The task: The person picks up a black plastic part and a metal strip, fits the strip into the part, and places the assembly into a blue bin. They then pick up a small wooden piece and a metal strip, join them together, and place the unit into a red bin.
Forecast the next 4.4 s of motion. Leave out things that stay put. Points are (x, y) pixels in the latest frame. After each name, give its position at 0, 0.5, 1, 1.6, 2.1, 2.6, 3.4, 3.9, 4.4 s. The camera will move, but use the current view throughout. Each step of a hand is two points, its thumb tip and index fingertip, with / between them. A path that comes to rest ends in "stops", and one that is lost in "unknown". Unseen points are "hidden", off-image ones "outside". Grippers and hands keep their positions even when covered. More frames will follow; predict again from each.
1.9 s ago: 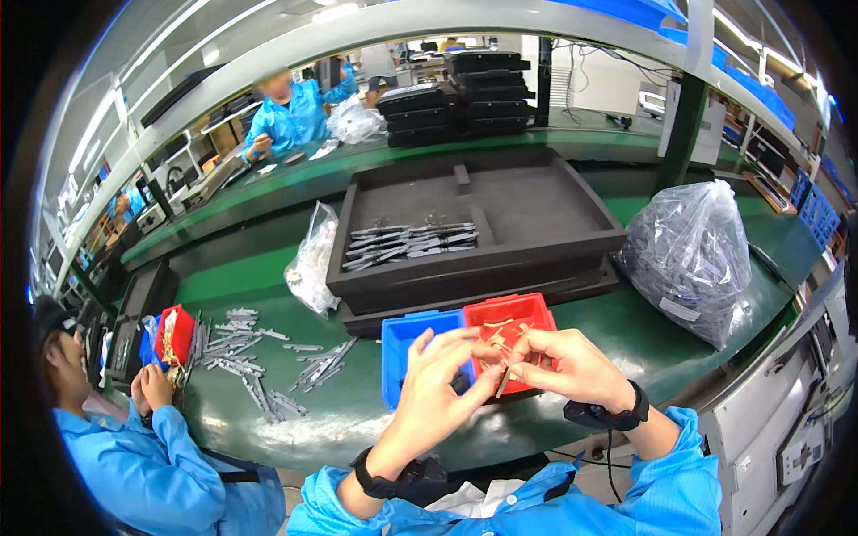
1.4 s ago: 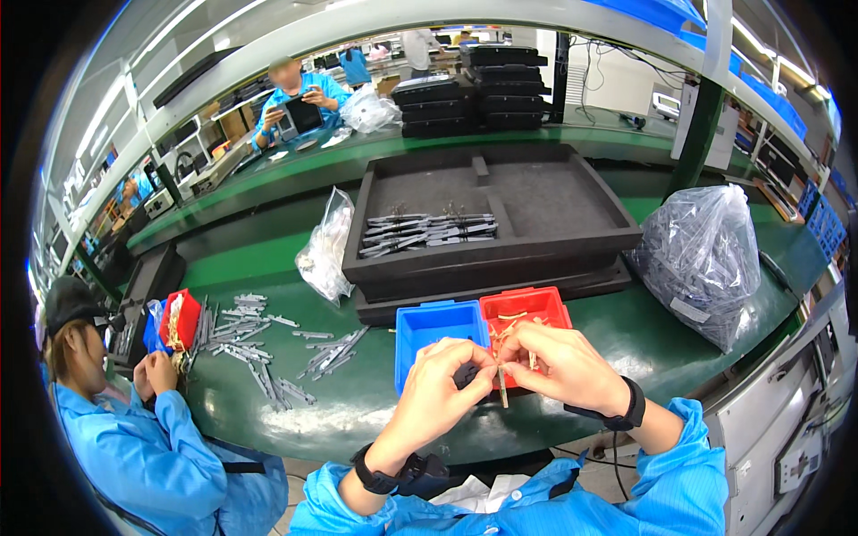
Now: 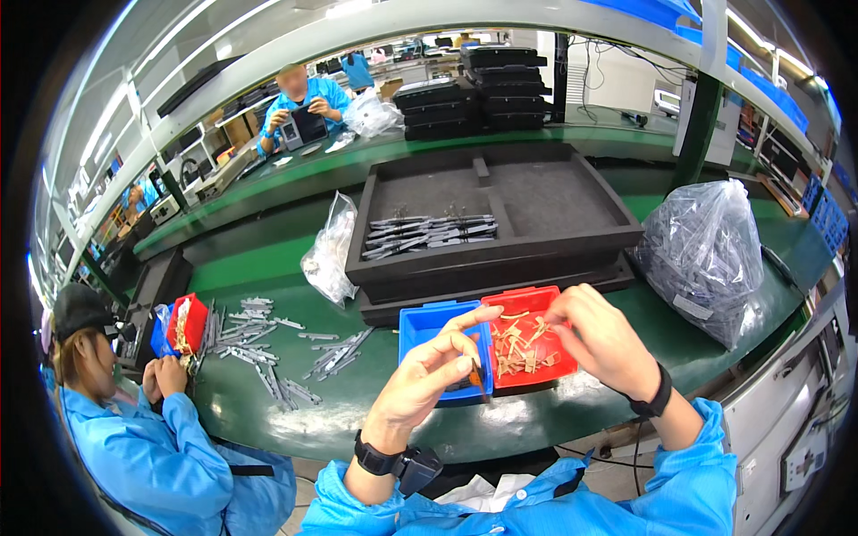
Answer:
black flexible adhesive strip: (473, 374) (465, 389) (466, 400) (516, 392) (458, 435) (462, 425) (467, 410) stops
gray plastic bar: hidden hidden hidden hidden (435, 409) (442, 403) (461, 412) stops
left hand: (473, 360)/(472, 368) (458, 373)/(464, 382) (434, 381)/(444, 363) (330, 349)/(331, 344) (415, 410)/(423, 397) (434, 373)/(435, 354) (458, 385)/(461, 366) stops
right hand: (562, 335)/(558, 324) (480, 390)/(468, 391) (474, 405)/(478, 405) (525, 398)/(527, 397) (471, 436)/(472, 431) (471, 429)/(471, 431) (474, 415)/(477, 417) (475, 415)/(479, 418) unknown

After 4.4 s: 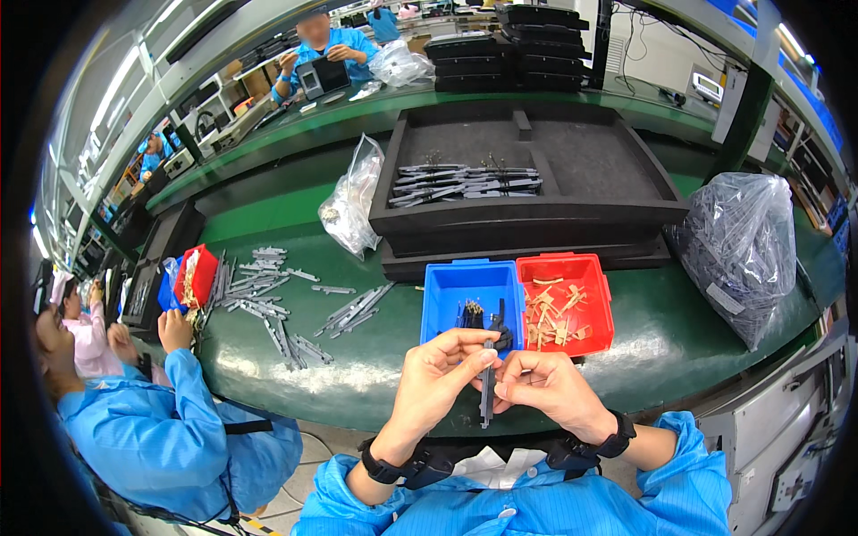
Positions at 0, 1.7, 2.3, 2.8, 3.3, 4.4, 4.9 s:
black flexible adhesive strip: (492, 383) (480, 362) (485, 361) hidden hidden hidden hidden
gray plastic bar: (488, 385) (478, 361) (482, 358) (482, 357) (478, 360) (493, 344) (493, 346)
left hand: (489, 354)/(493, 335) (469, 345)/(465, 311) (482, 353)/(473, 355) (479, 353)/(465, 332) (473, 355)/(473, 344) (489, 363)/(490, 356) (483, 382)/(477, 358)

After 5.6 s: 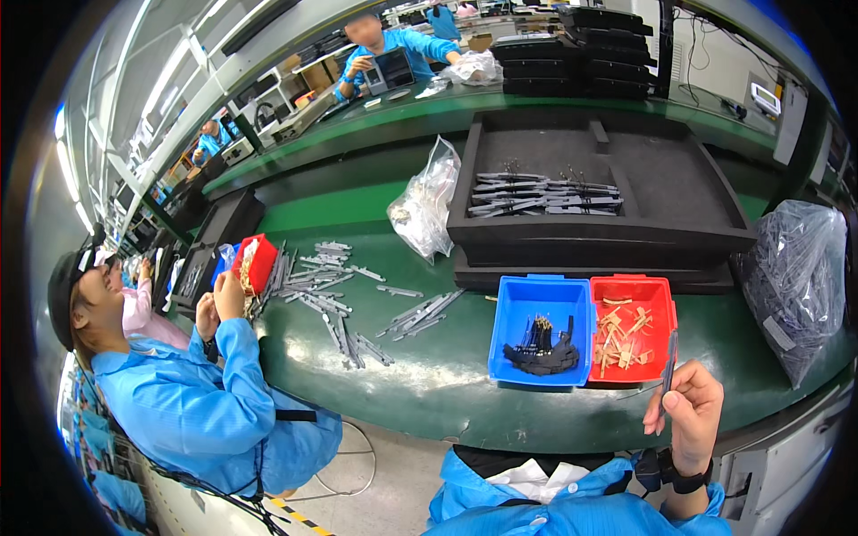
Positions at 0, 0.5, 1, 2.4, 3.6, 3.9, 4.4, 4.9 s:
gray plastic bar: (668, 381) (674, 372) (622, 366) (566, 361) hidden hidden hidden hidden
left hand: (395, 509)/(398, 518) (390, 519)/(393, 523) (410, 496)/(411, 494) (549, 396)/(548, 376) (523, 360)/(522, 359) (524, 349)/(520, 347) (516, 337)/(517, 333) (565, 362)/(562, 358)
right hand: (667, 391)/(668, 392) (677, 379)/(673, 381) (628, 381)/(626, 378) (591, 381)/(591, 371) (652, 372)/(660, 344) (641, 410)/(641, 396) (589, 379)/(588, 366) (582, 363)/(587, 359)

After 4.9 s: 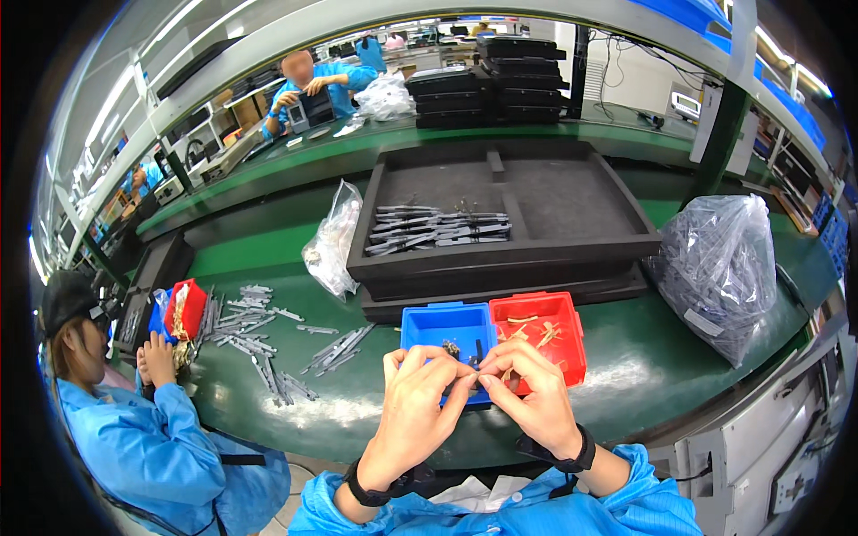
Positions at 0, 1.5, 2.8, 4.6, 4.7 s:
black flexible adhesive strip: (476, 377) (527, 381) (472, 382) (526, 420) (523, 419)
tan backing paper strip: hidden (532, 379) (510, 439) hidden hidden
gray plastic bar: hidden hidden hidden (351, 337) (369, 348)
left hand: (470, 381)/(466, 377) (524, 373)/(519, 368) (459, 365)/(463, 367) (342, 344)/(351, 336) (361, 356)/(375, 349)
right hand: (486, 379)/(491, 375) (543, 368)/(546, 361) (534, 446)/(519, 440) (526, 427)/(530, 422) (523, 426)/(528, 421)

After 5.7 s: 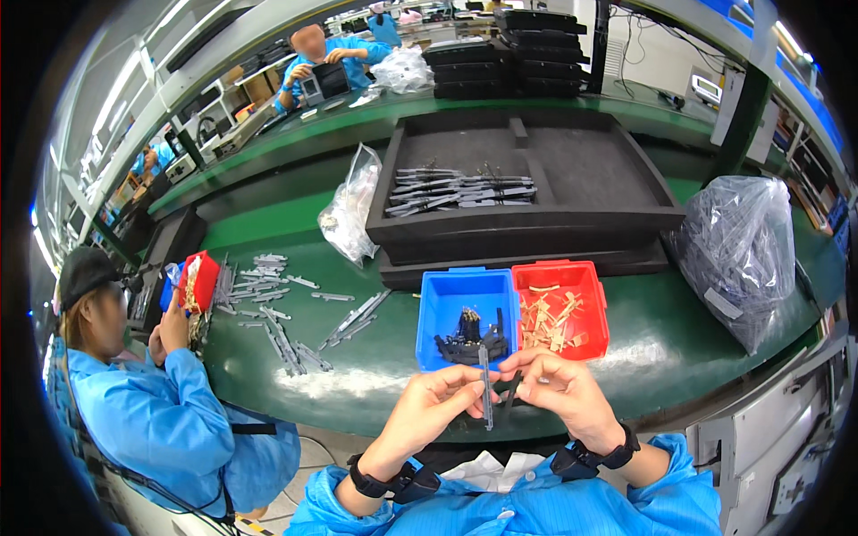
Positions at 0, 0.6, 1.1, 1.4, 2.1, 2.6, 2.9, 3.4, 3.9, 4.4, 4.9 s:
black flexible adhesive strip: (513, 387) (508, 398) (509, 398) (509, 399) (508, 398) (503, 392) (502, 388) (489, 366) (499, 370) (498, 378) hidden
gray plastic bar: (485, 387) (501, 393) (504, 394) (504, 395) (503, 394) (500, 388) (497, 382) (487, 363) (495, 365) stops
right hand: (524, 385)/(527, 390) (518, 405)/(523, 406) (518, 407)/(525, 408) (517, 408)/(524, 408) (516, 407)/(524, 407) (507, 400)/(520, 398) (500, 409)/(513, 391) (508, 389)/(502, 371) (510, 387)/(491, 389) (509, 396)/(497, 394) (505, 390)/(512, 383)

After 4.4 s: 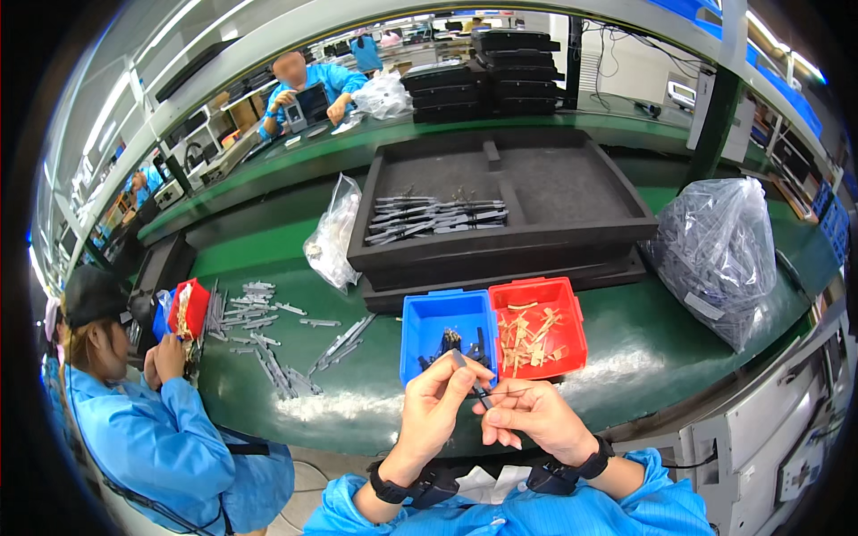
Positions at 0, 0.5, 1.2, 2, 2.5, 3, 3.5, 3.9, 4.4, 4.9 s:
gray plastic bar: (477, 387) (477, 383) (486, 368) (489, 374) (490, 370) (476, 352) (465, 169) (470, 196) stops
left hand: (477, 374)/(486, 373) (486, 378)/(468, 371) (474, 381)/(480, 373) (483, 389)/(484, 386) (488, 382)/(487, 380) (484, 379)/(474, 358) (425, 370)/(421, 357) (426, 362)/(432, 350) (462, 350)/(460, 348) (449, 334)/(448, 333)
right hand: (492, 409)/(481, 408) (489, 404)/(495, 397) (502, 386)/(490, 389) (502, 395)/(498, 399) (503, 390)/(497, 391) (499, 370)/(492, 373) (487, 161)/(484, 159) (485, 183)/(488, 185) (557, 362)/(553, 344) (559, 386)/(555, 373)

